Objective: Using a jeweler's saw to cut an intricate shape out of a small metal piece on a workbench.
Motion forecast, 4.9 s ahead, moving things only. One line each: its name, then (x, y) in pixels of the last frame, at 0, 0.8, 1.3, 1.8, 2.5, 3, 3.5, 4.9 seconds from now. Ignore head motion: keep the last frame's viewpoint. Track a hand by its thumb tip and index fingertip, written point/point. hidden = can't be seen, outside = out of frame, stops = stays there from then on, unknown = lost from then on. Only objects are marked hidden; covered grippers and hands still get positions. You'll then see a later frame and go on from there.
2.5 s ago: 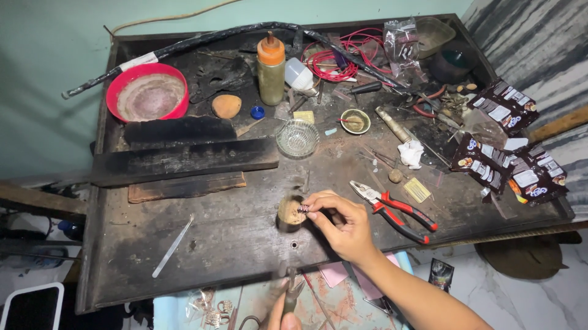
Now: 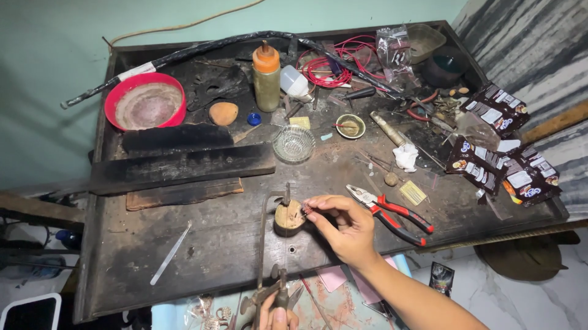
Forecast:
jeweler's saw: hidden (255, 273) (253, 274) (251, 274) (251, 274) (251, 275) hidden (325, 261)
small coiled metal piece: (306, 210) (311, 213) (304, 209) (315, 229) (319, 244) (312, 213) (298, 216) (296, 215)
right hand: (310, 216)/(320, 210) (312, 218)/(325, 216) (308, 215)/(311, 210) (320, 231)/(321, 229) (324, 248)/(327, 246) (316, 219)/(318, 217) (304, 215)/(306, 214) (303, 215)/(303, 215)

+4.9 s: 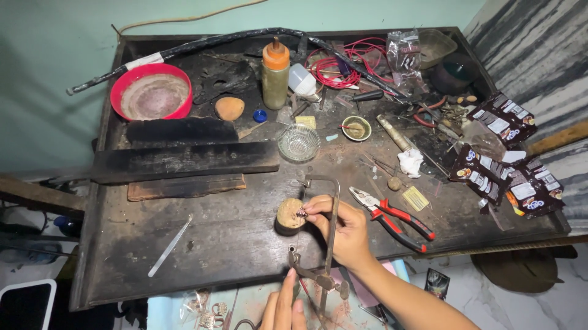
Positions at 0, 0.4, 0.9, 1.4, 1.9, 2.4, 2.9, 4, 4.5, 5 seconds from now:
jeweler's saw: (328, 261) (333, 257) (329, 255) (331, 257) (333, 261) (335, 259) (336, 260) (332, 277) (335, 277) (333, 264)
left hand: (295, 301)/(294, 272) (297, 296)/(297, 267) (297, 294)/(298, 265) (297, 297)/(298, 266) (294, 303)/(296, 273) (293, 296)/(296, 269) (293, 297)/(295, 268) (291, 315)/(291, 286) (295, 311)/(296, 281) (294, 301)/(295, 272)

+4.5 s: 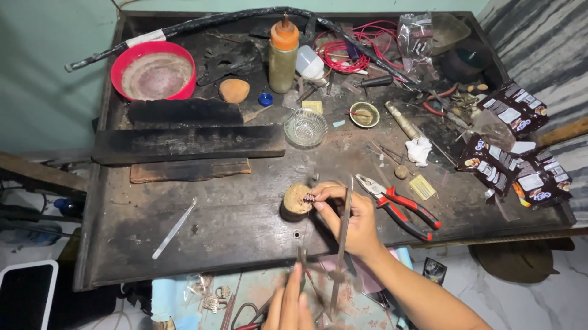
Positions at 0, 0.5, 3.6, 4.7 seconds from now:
jeweler's saw: (339, 263) (338, 250) (264, 260) (341, 249)
left hand: (299, 296)/(300, 267) (298, 286)/(299, 257) (289, 305)/(298, 285) (295, 289)/(297, 260)

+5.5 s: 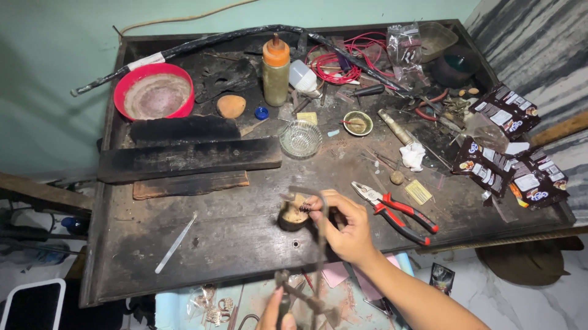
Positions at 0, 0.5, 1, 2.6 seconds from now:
jeweler's saw: (319, 277) (269, 269) (259, 271) hidden

